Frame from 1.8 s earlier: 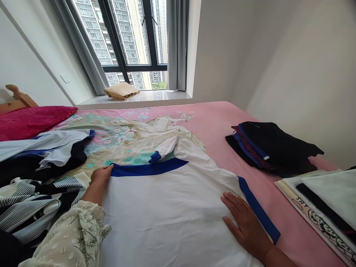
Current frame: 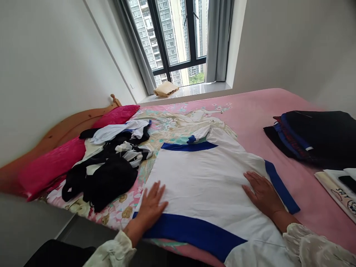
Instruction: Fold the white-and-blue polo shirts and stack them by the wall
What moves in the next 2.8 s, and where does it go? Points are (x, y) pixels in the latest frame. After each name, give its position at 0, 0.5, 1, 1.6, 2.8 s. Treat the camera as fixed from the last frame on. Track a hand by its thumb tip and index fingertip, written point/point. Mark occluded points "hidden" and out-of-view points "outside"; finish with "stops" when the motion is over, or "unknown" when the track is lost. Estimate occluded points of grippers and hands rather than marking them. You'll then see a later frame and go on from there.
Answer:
white-and-blue long-sleeved polo shirt: (203, 185) (203, 185) (203, 185) (203, 185) (194, 179)
left hand: (160, 202)/(159, 188) (137, 243)/(148, 219) (132, 243)/(144, 226) (158, 223)/(152, 207) (248, 238)/(247, 219)
right hand: (244, 187)/(244, 175) (243, 184)/(244, 174) outside/(254, 245) (228, 235)/(234, 213) (305, 245)/(302, 249)

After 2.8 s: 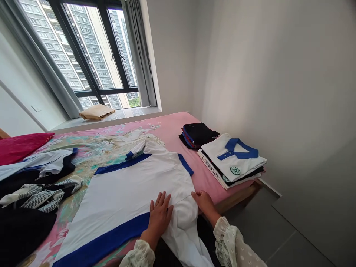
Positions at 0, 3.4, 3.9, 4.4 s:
white-and-blue long-sleeved polo shirt: (136, 193) (144, 183) (139, 172) (140, 170)
left hand: (169, 208)/(170, 197) (132, 157)/(126, 158) (155, 172)/(157, 171) (137, 136)/(138, 133)
right hand: (194, 193)/(195, 197) (157, 168)/(159, 162) unknown

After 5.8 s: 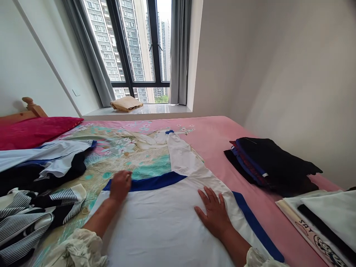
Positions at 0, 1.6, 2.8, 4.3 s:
right hand: (197, 207)/(199, 192) (198, 207)/(200, 191) (213, 247)/(215, 219) outside

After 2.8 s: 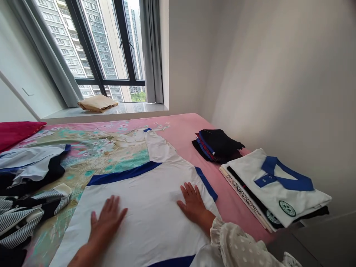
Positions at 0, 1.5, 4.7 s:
left hand: (125, 209)/(121, 196) outside unknown
right hand: (177, 200)/(180, 186) outside unknown

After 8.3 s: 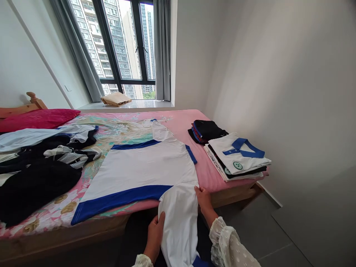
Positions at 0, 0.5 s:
right hand: (196, 185)/(196, 192) (195, 202)/(194, 205)

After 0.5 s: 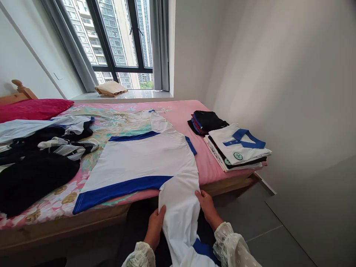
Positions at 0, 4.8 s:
white-and-blue long-sleeved polo shirt: (145, 159) (143, 150)
left hand: (168, 205)/(168, 206) (92, 175)/(94, 177)
right hand: (194, 191)/(193, 194) (188, 158)/(189, 161)

